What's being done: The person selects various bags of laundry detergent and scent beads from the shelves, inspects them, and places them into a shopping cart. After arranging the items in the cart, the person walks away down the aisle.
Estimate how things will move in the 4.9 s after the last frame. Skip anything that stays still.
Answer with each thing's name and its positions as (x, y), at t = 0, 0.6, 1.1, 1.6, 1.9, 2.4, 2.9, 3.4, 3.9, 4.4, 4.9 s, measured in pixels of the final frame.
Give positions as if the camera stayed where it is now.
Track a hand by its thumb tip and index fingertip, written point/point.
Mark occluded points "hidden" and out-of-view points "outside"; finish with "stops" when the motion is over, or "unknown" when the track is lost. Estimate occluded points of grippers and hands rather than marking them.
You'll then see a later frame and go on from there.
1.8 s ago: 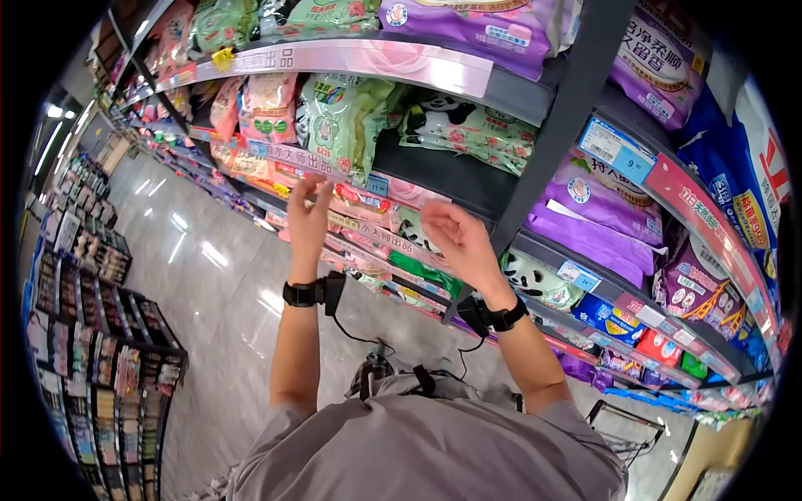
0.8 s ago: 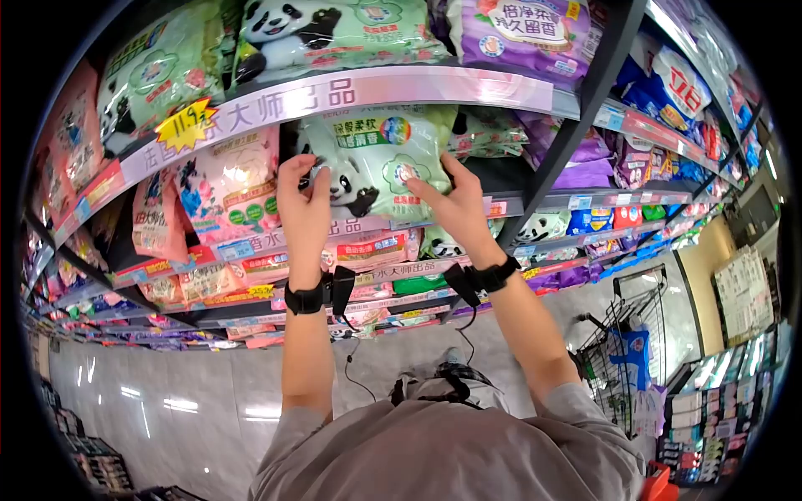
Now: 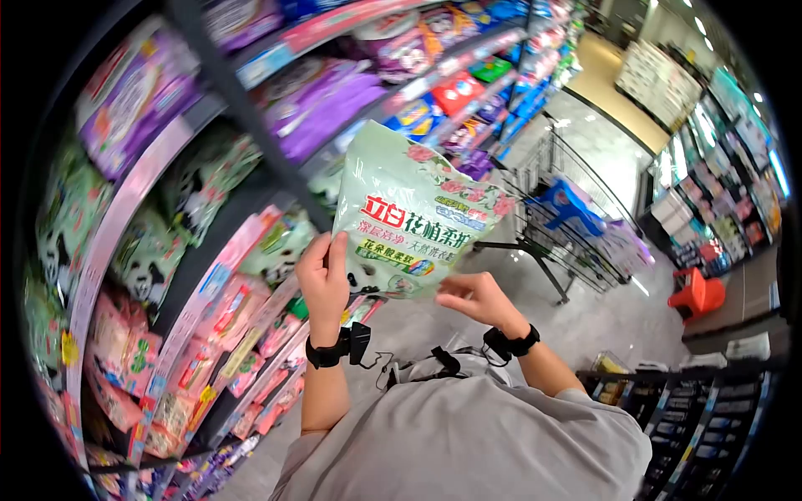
green panda detergent bag: (414, 223) (594, 250) (637, 219) (645, 190) (641, 194) (620, 227) (605, 239) stops
left hand: (341, 232)/(340, 246) (582, 222)/(584, 217) (630, 187)/(624, 181) (639, 162)/(645, 155) (643, 160)/(647, 157) (634, 187)/(635, 188) (621, 199)/(619, 197) (577, 168)/(575, 165) (518, 228)/(516, 219) (424, 260)/(422, 263) (467, 349)/(468, 355)
right hand: (443, 297)/(445, 284) (640, 236)/(639, 239) (672, 183)/(662, 186) (680, 163)/(674, 170) (677, 171)/(671, 178) (657, 207)/(652, 215) (641, 218)/(637, 227) (616, 209)/(610, 216) (568, 250)/(576, 241) (568, 248)/(573, 245) (562, 253)/(564, 249)

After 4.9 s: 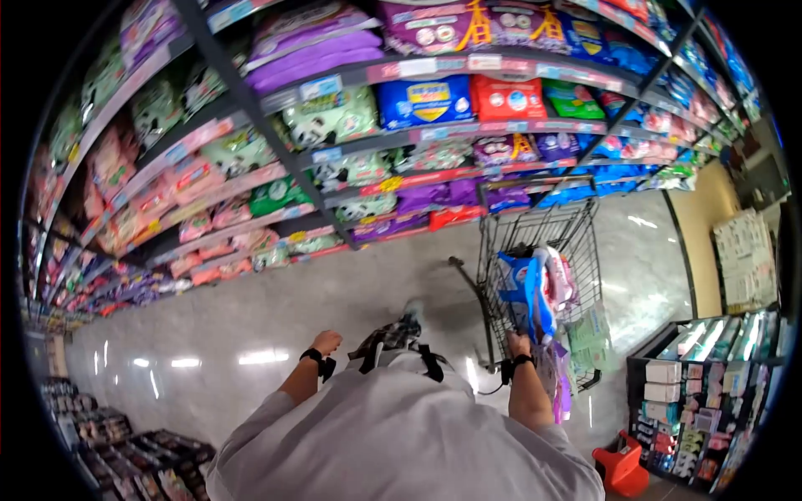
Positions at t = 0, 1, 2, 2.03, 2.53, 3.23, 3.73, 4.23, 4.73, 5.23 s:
pink detergent pouch with pink cap: (110, 163) (110, 163) (110, 163) (110, 163) (110, 163) (110, 163) (110, 163) (110, 163) (109, 167) (102, 179)
black wire shopping cart: (541, 282) (478, 296) (413, 301) (415, 299) (413, 291) (371, 285) (345, 287) (343, 296) stops
left hand: (340, 333)/(339, 339) (273, 411)/(277, 411) (235, 383)/(239, 382) (231, 379)/(235, 379) (216, 389)/(221, 390) (187, 369)/(191, 369) (195, 290)/(196, 297) (121, 214)/(122, 206) (99, 190)/(94, 175) (95, 195)/(98, 178)
right hand: (505, 329)/(514, 327) (453, 333)/(457, 332) (384, 349)/(385, 347) (384, 350)/(385, 346) (375, 343)/(379, 342) (335, 339)/(341, 342) (320, 344)/(333, 346) (206, 247)/(215, 243) (113, 174)/(125, 155) (103, 188)/(114, 168)

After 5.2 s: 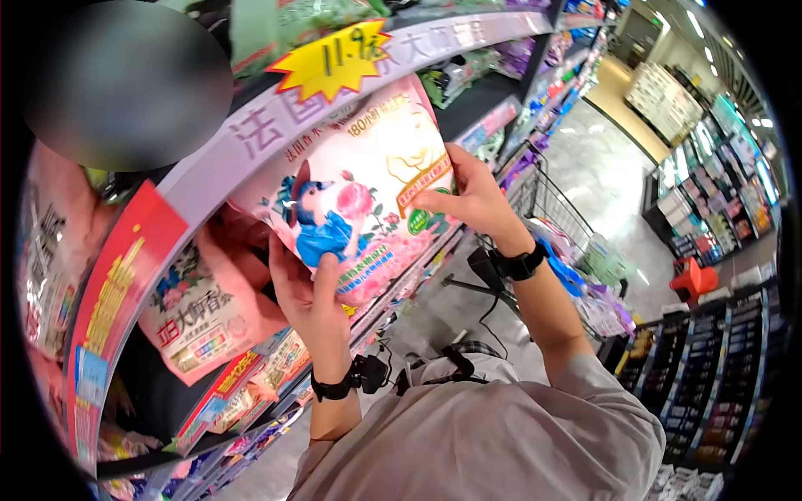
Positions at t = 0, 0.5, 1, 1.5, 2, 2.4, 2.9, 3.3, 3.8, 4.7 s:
pink detergent pouch with pink cap: (355, 194) (527, 224) (630, 304) (615, 315) (627, 218) (562, 262) (563, 268) (574, 265) (556, 272) (556, 272)
left hand: (330, 249)/(286, 221) (510, 277)/(498, 248) (611, 320)/(606, 302) (586, 315)/(585, 298) (597, 208)/(597, 199) (543, 275)/(547, 255) (535, 282)/(545, 260) (547, 289)/(538, 272) (489, 310)/(467, 290) (177, 373)/(159, 373)
right hand: (417, 196)/(417, 154) (546, 289)/(557, 249) (631, 329)/(643, 313) (629, 317)/(630, 314) (647, 222)/(639, 219) (564, 287)/(558, 285) (552, 296)/(547, 300) (552, 314)/(542, 326) (513, 313)/(505, 321) (251, 312)/(240, 277)

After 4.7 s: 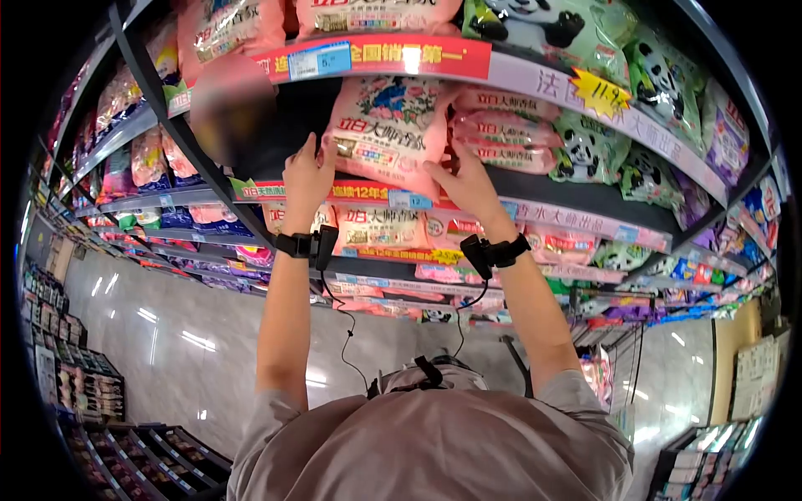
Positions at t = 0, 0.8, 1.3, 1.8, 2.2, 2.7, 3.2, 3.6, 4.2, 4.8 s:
pink floral detergent bag: (386, 132) (391, 185) (455, 304) (551, 388) (624, 388) (628, 387) (602, 380) (589, 384) (588, 376) (588, 376)
black wire shopping cart: (595, 363) (595, 363) (595, 363) (595, 363) (595, 363) (595, 363) (595, 363) (595, 363) (595, 363) (588, 389)
left hand: (333, 143)/(316, 134) (353, 235)/(352, 211) (418, 357)/(415, 326) (525, 397)/(534, 380) (620, 413)/(634, 384) (661, 363)/(666, 364) (618, 353)/(620, 359) (593, 362)/(600, 360) (561, 382)/(563, 374) (499, 340)/(495, 331)
right hand: (428, 163)/(438, 146) (445, 232)/(440, 206) (507, 318)/(552, 281) (605, 392)/(607, 398) (670, 389)/(661, 392) (675, 394)/(668, 393) (613, 397)/(609, 392) (599, 401)/(589, 401) (554, 426)/(567, 430) (549, 439)/(562, 435)

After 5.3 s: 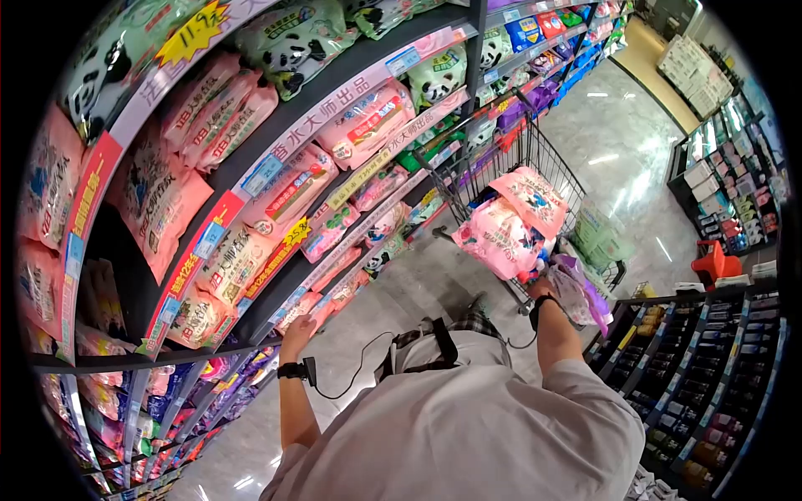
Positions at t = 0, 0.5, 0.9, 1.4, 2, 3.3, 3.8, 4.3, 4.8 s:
pink and navy detergent pouch with white cap: hidden hidden (105, 375) (105, 375) (105, 375) (105, 375) (105, 375) (103, 373) (100, 392)
black wire shopping cart: (520, 207) (499, 242) (479, 271) (458, 303) (441, 335) (419, 361) stops
left hand: (315, 318)/(310, 313) (369, 315)/(367, 304) (418, 373)/(413, 343) (390, 405)/(392, 382) (354, 427)/(360, 408) (213, 440)/(211, 429) (124, 407)/(114, 398) (114, 381)/(108, 369) (105, 401)/(99, 394)
right hand: (531, 281)/(541, 276) (515, 331)/(514, 328) (496, 363)/(496, 364) (474, 400)/(477, 392) (439, 432)/(456, 413) (326, 456)/(327, 452) (123, 405)/(110, 395) (116, 382)/(101, 368) (113, 401)/(101, 391)

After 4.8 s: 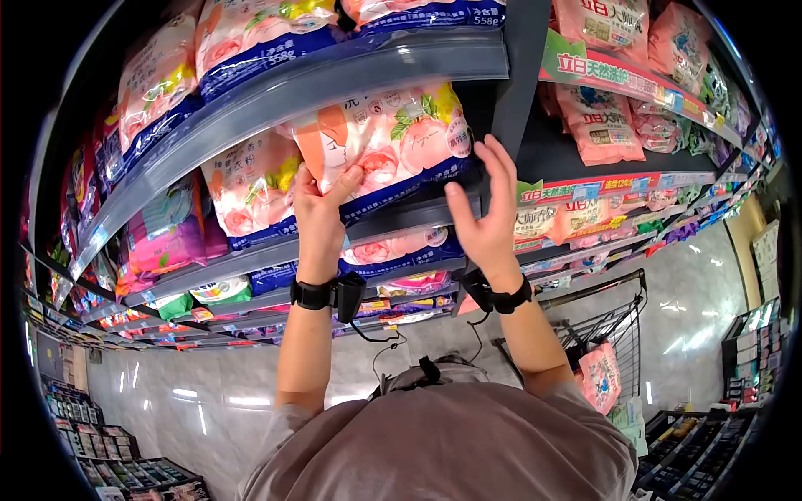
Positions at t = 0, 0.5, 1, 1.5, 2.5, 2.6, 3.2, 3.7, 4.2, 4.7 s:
pink and navy detergent pouch with white cap: (382, 144) (342, 231) (444, 364) (558, 481) (654, 491) (653, 484) (595, 482) (602, 491) (599, 499) (584, 488)
left hand: (355, 166)/(339, 148) (320, 292)/(306, 257) (389, 397)/(385, 372) (499, 474)/(499, 459) (637, 485)/(654, 460) (650, 465)/(658, 451) (572, 472)/(575, 477) (575, 474)/(579, 476) (580, 484)/(584, 486) (553, 475)/(556, 478)
right hand: (456, 181)/(481, 144) (430, 291)/(422, 245) (452, 430)/(480, 375) (594, 460)/(605, 451) (684, 479)/(678, 476) (690, 477)/(686, 473) outside outside outside outside/(573, 489)

